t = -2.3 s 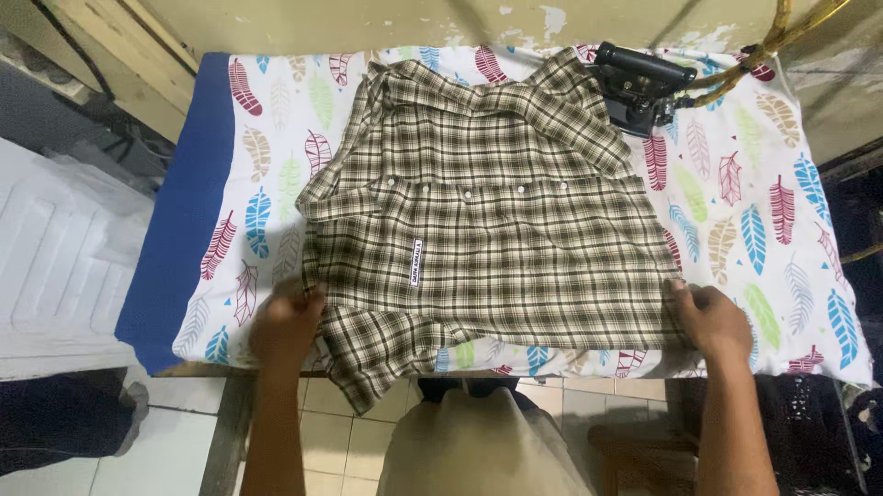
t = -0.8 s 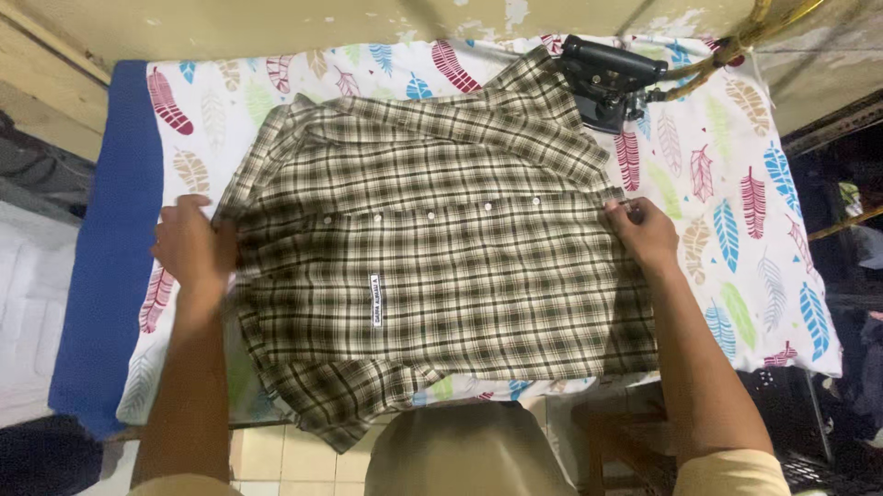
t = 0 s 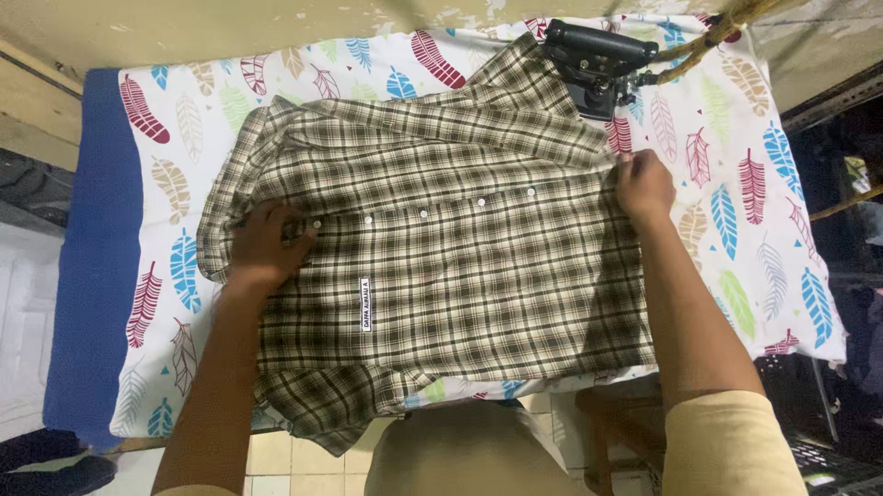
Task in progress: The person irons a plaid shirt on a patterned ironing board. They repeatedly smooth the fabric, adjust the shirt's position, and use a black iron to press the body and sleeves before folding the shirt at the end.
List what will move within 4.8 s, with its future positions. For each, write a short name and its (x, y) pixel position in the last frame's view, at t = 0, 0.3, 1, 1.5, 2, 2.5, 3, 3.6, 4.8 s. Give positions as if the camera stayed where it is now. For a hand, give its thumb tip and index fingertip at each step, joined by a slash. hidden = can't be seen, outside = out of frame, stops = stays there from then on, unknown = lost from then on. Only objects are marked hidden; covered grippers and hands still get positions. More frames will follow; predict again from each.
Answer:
left hand: (314, 233)/(297, 216) (306, 241)/(286, 231) (350, 238)/(342, 238) (429, 294)/(429, 262) (423, 296)/(423, 263) (269, 354)/(272, 349) (326, 407)/(324, 397) (290, 415)/(289, 419) (234, 401)/(220, 387)
right hand: (624, 155)/(631, 162) (603, 188)/(612, 179) (552, 215)/(548, 190) (533, 271)/(534, 231) (648, 253)/(650, 238) (647, 302)/(656, 297) (653, 336)/(670, 341) (685, 325)/(678, 339) (665, 320)/(664, 328)

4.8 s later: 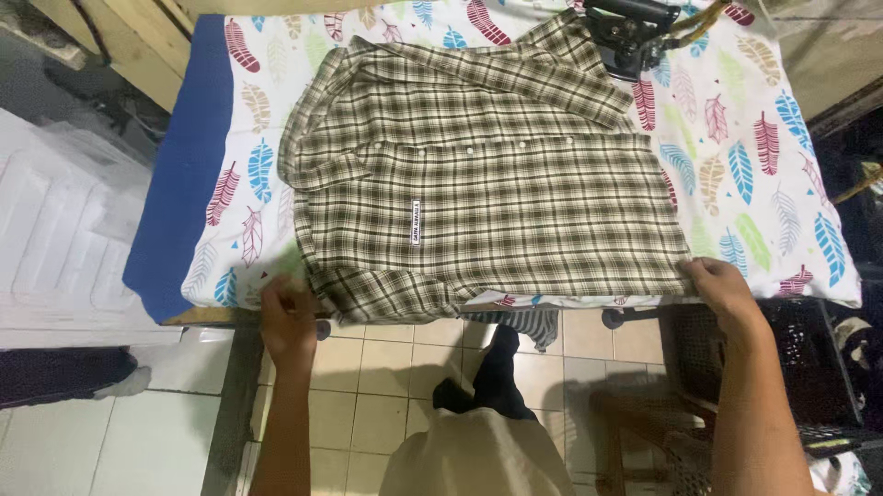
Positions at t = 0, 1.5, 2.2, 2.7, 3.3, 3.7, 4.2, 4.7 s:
plaid shirt: (476, 168) (481, 175) (473, 187) (479, 177) (495, 185) (492, 185) (474, 194) (484, 185)
black iron: (628, 33) (628, 33) (628, 33) (628, 33) (628, 33) (630, 18) (633, 18) (677, 21)
left hand: (301, 287)/(287, 280) (461, 153)/(448, 134) (352, 78)/(335, 75) (315, 49)/(330, 72) (365, 170)/(354, 171) (343, 100)/(343, 97) (361, 107)/(358, 101) (379, 118)/(376, 112)
right hand: (681, 260)/(680, 273) (630, 148)/(638, 128) (610, 128)/(617, 127) (673, 65)/(679, 62) (655, 147)/(645, 137) (643, 37)/(646, 24) (598, 18)/(620, 5) (585, 46)/(572, 16)

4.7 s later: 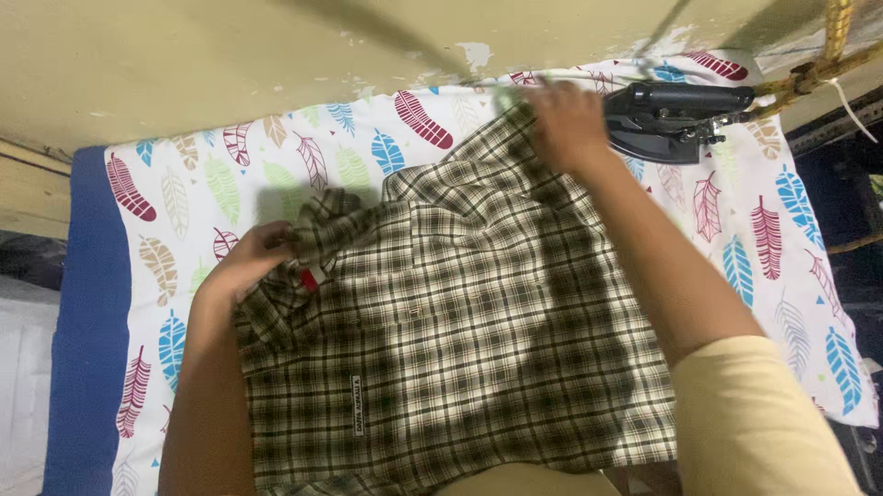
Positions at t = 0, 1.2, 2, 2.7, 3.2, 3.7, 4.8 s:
plaid shirt: (441, 306) (432, 302) (432, 309) (423, 293) (432, 289) (430, 295) (434, 304)
left hand: (296, 252)/(295, 235) (232, 168)/(230, 167) (303, 144)/(295, 148) (365, 204)/(340, 170) (291, 301)/(274, 276) (211, 293)/(184, 284) (177, 369)/(154, 366)
right hand: (544, 126)/(523, 89) (539, 130)/(555, 108) (560, 113)/(565, 95) (497, 198)/(500, 160) (603, 246)/(622, 224) (615, 247)/(634, 234) (641, 311)/(662, 312)

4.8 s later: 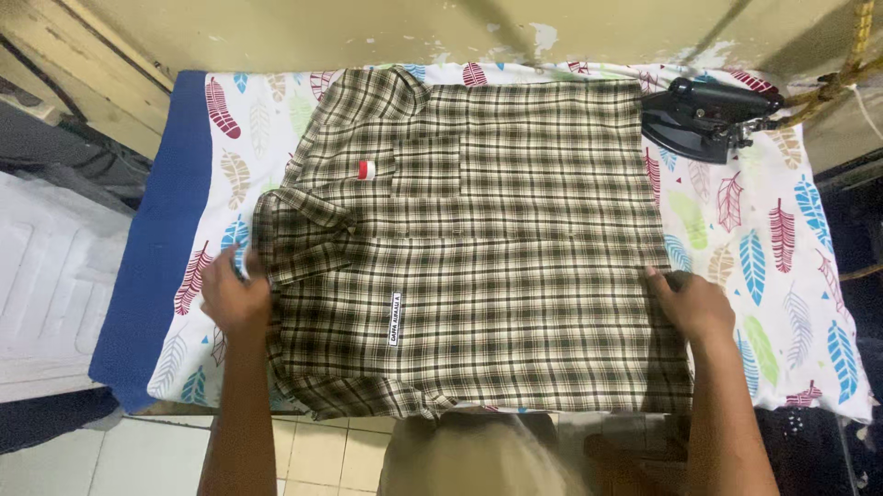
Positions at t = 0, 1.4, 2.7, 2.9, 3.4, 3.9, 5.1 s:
left hand: (253, 255)/(232, 253) (308, 399)/(294, 389) (309, 278)/(294, 270) (332, 237)/(313, 222) (328, 233)/(316, 225) (319, 244)/(308, 231) (322, 217)/(313, 218)
right hand: (648, 270)/(666, 280) (679, 358)/(695, 368) (669, 303)/(679, 300) (655, 249)/(667, 251) (652, 231)/(659, 239) (661, 222)/(667, 226) (632, 210)/(643, 201)

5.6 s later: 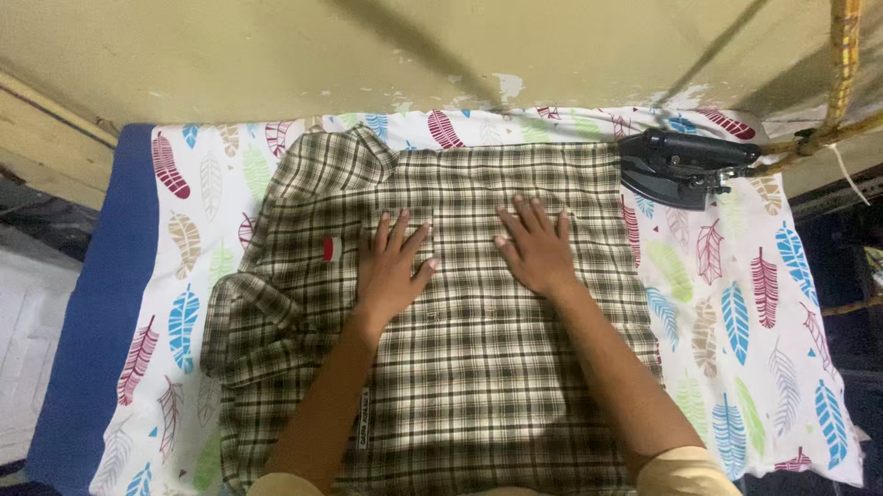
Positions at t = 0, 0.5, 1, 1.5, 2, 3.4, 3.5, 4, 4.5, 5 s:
black iron: (677, 167) (677, 167) (677, 167) (677, 167) (677, 167) (567, 201) (559, 203) (586, 181) (555, 206) (413, 219)
left hand: (434, 261)/(424, 226) (385, 194)/(372, 183) (338, 160)/(328, 166) (313, 133)/(299, 149) (331, 111)/(311, 87) (449, 222)/(440, 197) (426, 208)/(424, 204) (398, 200)/(381, 165) (378, 256)/(357, 219) (357, 269)/(326, 237)
right hand: (498, 237)/(503, 206) (553, 185)/(559, 162) (577, 162)/(589, 154) (564, 162)/(580, 137) (558, 164)/(567, 140) (534, 185)/(560, 172) (533, 185)/(556, 173) (576, 145)/(607, 153) (540, 199)/(558, 173) (374, 205)/(400, 178)

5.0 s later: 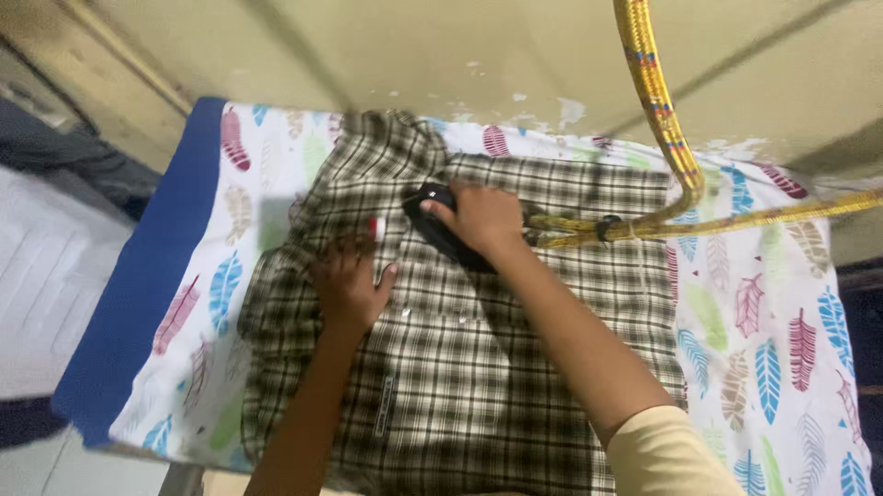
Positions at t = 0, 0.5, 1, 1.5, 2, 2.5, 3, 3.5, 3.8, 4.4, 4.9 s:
plaid shirt: (462, 314) (462, 314) (462, 314) (465, 311) (464, 317) (464, 320) (468, 327) (462, 322) (466, 321) (481, 338) (480, 336)
black iron: (458, 227) (487, 277) (547, 292) (545, 291) (545, 292) (543, 291) (521, 268) (432, 238) (409, 241) (377, 246) (370, 245)
left hand: (393, 267)/(368, 231) (397, 275)/(374, 236) (374, 314)/(360, 283) (353, 298)/(352, 291) (350, 305)/(347, 293) (350, 319)/(351, 307) (365, 326)/(360, 305) (311, 256)/(307, 242) (298, 242)/(283, 230) (289, 237)/(283, 245) (282, 242)/(281, 247)
right hand: (423, 208)/(451, 185) (463, 288)/(477, 257) (524, 300)/(530, 262) (526, 298)/(544, 261) (524, 295)/(544, 262) (525, 293)/(546, 264) (504, 257)/(527, 231) (402, 229)/(434, 209) (382, 246)/(407, 215) (332, 240)/(373, 221) (324, 250)/(365, 222)

